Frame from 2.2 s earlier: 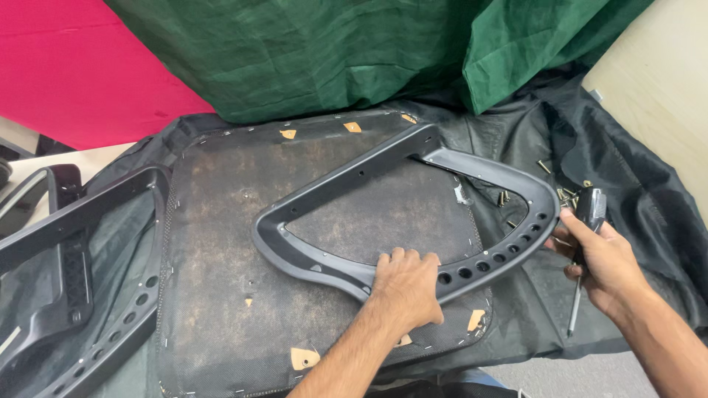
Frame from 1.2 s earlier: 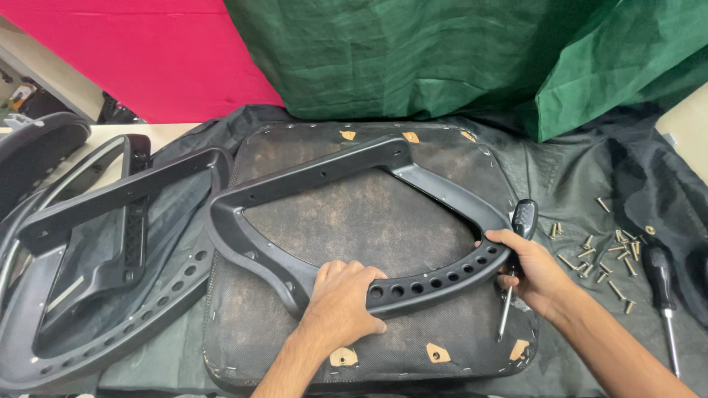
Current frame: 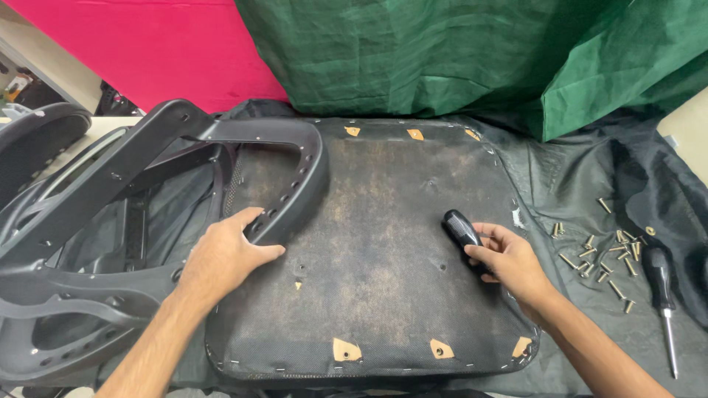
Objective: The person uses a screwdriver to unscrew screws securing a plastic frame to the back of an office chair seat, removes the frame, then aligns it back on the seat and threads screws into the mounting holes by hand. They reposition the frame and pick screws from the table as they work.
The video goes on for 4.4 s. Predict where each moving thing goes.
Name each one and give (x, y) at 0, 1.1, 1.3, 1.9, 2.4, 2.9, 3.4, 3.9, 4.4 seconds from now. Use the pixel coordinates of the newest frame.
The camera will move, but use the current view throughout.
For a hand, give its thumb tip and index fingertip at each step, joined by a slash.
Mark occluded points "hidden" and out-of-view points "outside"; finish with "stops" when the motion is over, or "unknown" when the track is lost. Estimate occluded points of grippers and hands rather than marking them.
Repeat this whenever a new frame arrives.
black plastic armrest frame: (111, 177) (364, 166) (364, 166) (359, 165) (366, 167) (379, 173) (379, 173) (409, 159) (469, 183)
black office chair seat: (373, 238) (373, 238) (373, 238) (373, 238) (373, 238) (373, 238) (380, 238) (393, 233) (420, 242)
black-handled screwdriver: (478, 252) (547, 223) (540, 208) stops
left hand: (279, 250)/(262, 213) (424, 343)/(436, 306) (463, 346)/(470, 298) (355, 277)/(346, 262) (314, 269)/(285, 258) (245, 253)/(208, 251) (245, 239)/(229, 274) (256, 184)/(217, 201) (322, 147)/(304, 164)
right hand: (471, 250)/(469, 233) (550, 232)/(550, 214) (558, 228)/(554, 214) (501, 228)/(499, 219) (481, 237)/(478, 233) (515, 217)/(517, 215) (503, 207)/(495, 226) (542, 232)/(524, 239) (581, 312)/(559, 320)

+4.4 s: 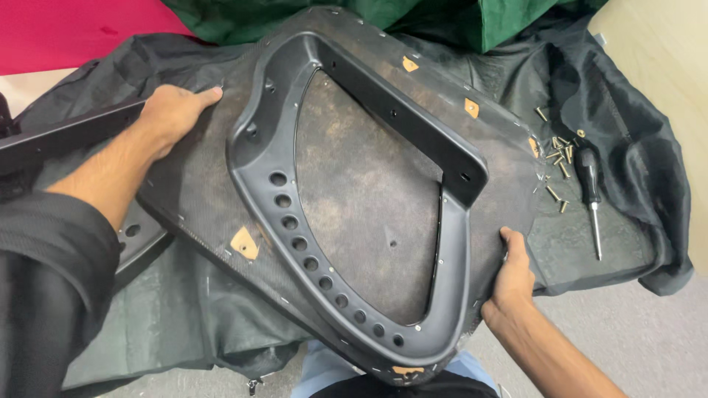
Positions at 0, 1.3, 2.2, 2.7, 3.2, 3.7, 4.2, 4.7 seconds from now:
black plastic armrest frame: (394, 114) (378, 106) (331, 141) (333, 141) (377, 140) (552, 29) (596, 13) (541, 81)
black office chair seat: (348, 188) (357, 181) (269, 188) stops
left hand: (217, 94)/(203, 118) (236, 207)/(228, 242) (134, 139)/(139, 156) (188, 194)/(127, 165) (230, 240)/(191, 220) (376, 207)/(334, 173) (465, 265)/(451, 268) (466, 288)/(460, 293)
right hand: (506, 228)/(488, 237) (486, 103)/(501, 127) (434, 207)/(434, 237) (415, 189)/(413, 185) (389, 141)/(371, 174) (562, 59)/(556, 92) (603, 80)/(586, 101) (551, 132)/(531, 156)

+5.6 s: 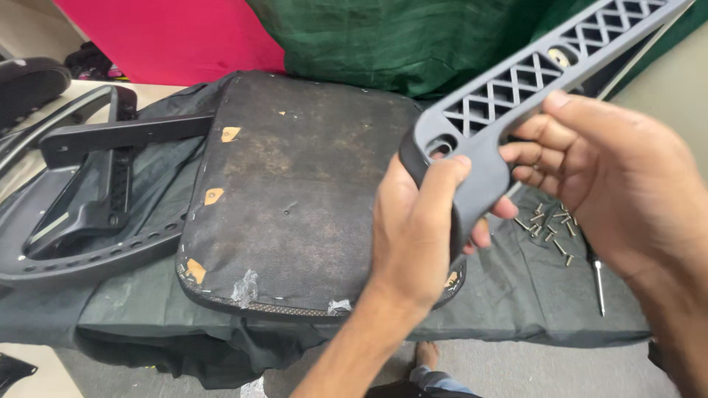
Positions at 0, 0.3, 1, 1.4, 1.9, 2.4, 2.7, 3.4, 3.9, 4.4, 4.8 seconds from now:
black plastic armrest frame: (559, 61) (463, 105) (367, 236) (340, 216) (216, 172) (150, 140) (136, 149) (124, 166) stops
black plastic armrest frame: (144, 132) (144, 132) (144, 132) (129, 67) (23, 90) outside outside (449, 13) (627, 136) (545, 163) (497, 134)
black office chair seat: (326, 188) (326, 188) (326, 188) (326, 188) (326, 188) (326, 188) (326, 188) (326, 188) (326, 188) (326, 188) (333, 172)
left hand: (458, 153)/(483, 149) (373, 201)/(340, 143) (68, 247)/(82, 262) outside unknown
right hand: (571, 109)/(523, 121) (557, 46)/(494, 80) (390, 206)/(393, 213) (364, 183)/(357, 196) (252, 139)/(243, 151) (158, 110)/(155, 127) (147, 130)/(169, 153) (456, 40)/(409, 50) (645, 185)/(634, 209) (562, 179)/(545, 195) (524, 145)/(505, 169)

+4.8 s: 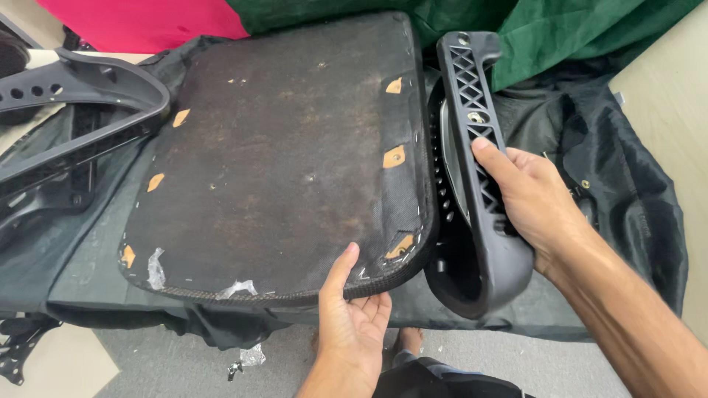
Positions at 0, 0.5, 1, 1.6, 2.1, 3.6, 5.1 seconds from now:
black plastic armrest frame: (476, 118) (416, 106) (407, 129) (394, 133) (394, 139) (394, 133) (398, 128)
black office chair seat: (288, 160) (270, 159) (255, 151) (258, 152) (257, 152) (259, 152) (251, 156)
brass screw: hidden hidden hidden hidden hidden (439, 212) (393, 227)
left hand: (352, 254)/(365, 267) (342, 238)/(357, 251) (349, 232)/(371, 245) (361, 243)/(372, 252) (364, 242)/(374, 256) (375, 242)/(384, 246) (375, 241)/(385, 248)
right hand: (481, 143)/(461, 170) (411, 139)/(416, 155) (401, 236)/(421, 201) (396, 237)/(428, 204) (450, 225)/(444, 210) (450, 218)/(450, 203) (393, 244)/(390, 215)

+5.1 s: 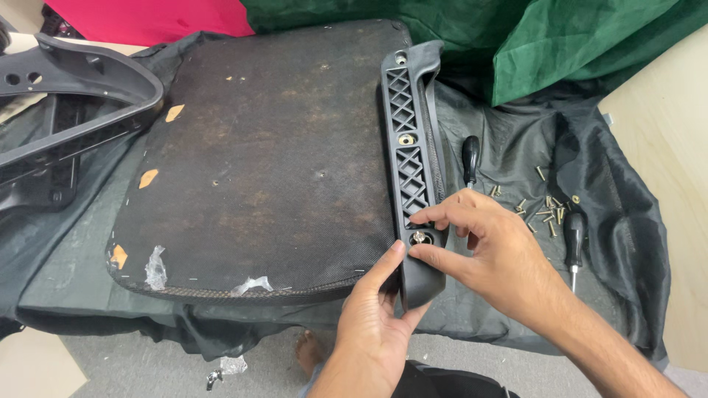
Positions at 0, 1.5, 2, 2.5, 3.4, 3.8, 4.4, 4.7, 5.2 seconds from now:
right hand: (420, 253)/(416, 224) (423, 252)/(428, 234) (425, 252)/(421, 234) (426, 253)/(425, 236) stops

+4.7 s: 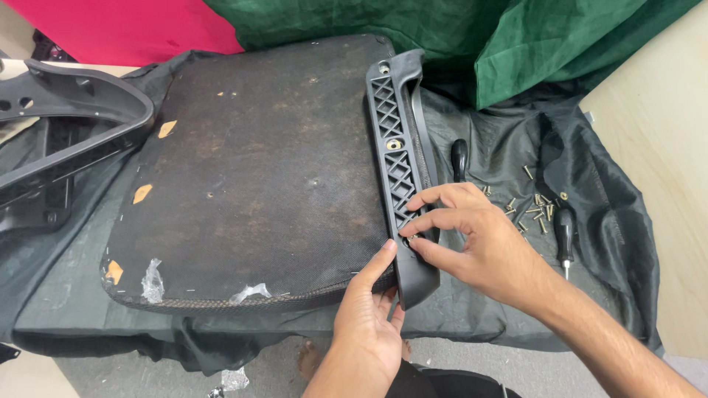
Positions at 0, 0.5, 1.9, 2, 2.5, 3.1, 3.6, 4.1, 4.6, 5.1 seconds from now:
black plastic armrest frame: (394, 144) (392, 144) (388, 146) (387, 147) (376, 134) (387, 150) (387, 169) (381, 173) (391, 143) (392, 143)
black office chair seat: (267, 171) (265, 171) (263, 172) (263, 173) (251, 159) (259, 174) (279, 177) (287, 172) (279, 162) (279, 163)
brass screw: (409, 238) (408, 237) (406, 239) (403, 241) (396, 224) hidden hidden hidden (383, 237) (385, 235)
left hand: (387, 247)/(387, 259) (387, 247)/(387, 259) (385, 248)/(382, 262) (384, 248)/(382, 260) (375, 250)/(378, 262) (439, 290)/(428, 281) (424, 261)/(392, 173) (406, 257)/(371, 228) (363, 266)/(365, 265) (374, 239)/(373, 244)
right hand: (414, 249)/(410, 234) (410, 248)/(413, 233) (390, 165)/(402, 163) (387, 165)/(385, 175) (378, 152)/(373, 160) (390, 167)/(382, 180) (402, 183)/(387, 194) (400, 181)/(383, 198) (395, 156)/(388, 167) (470, 174)/(465, 176)

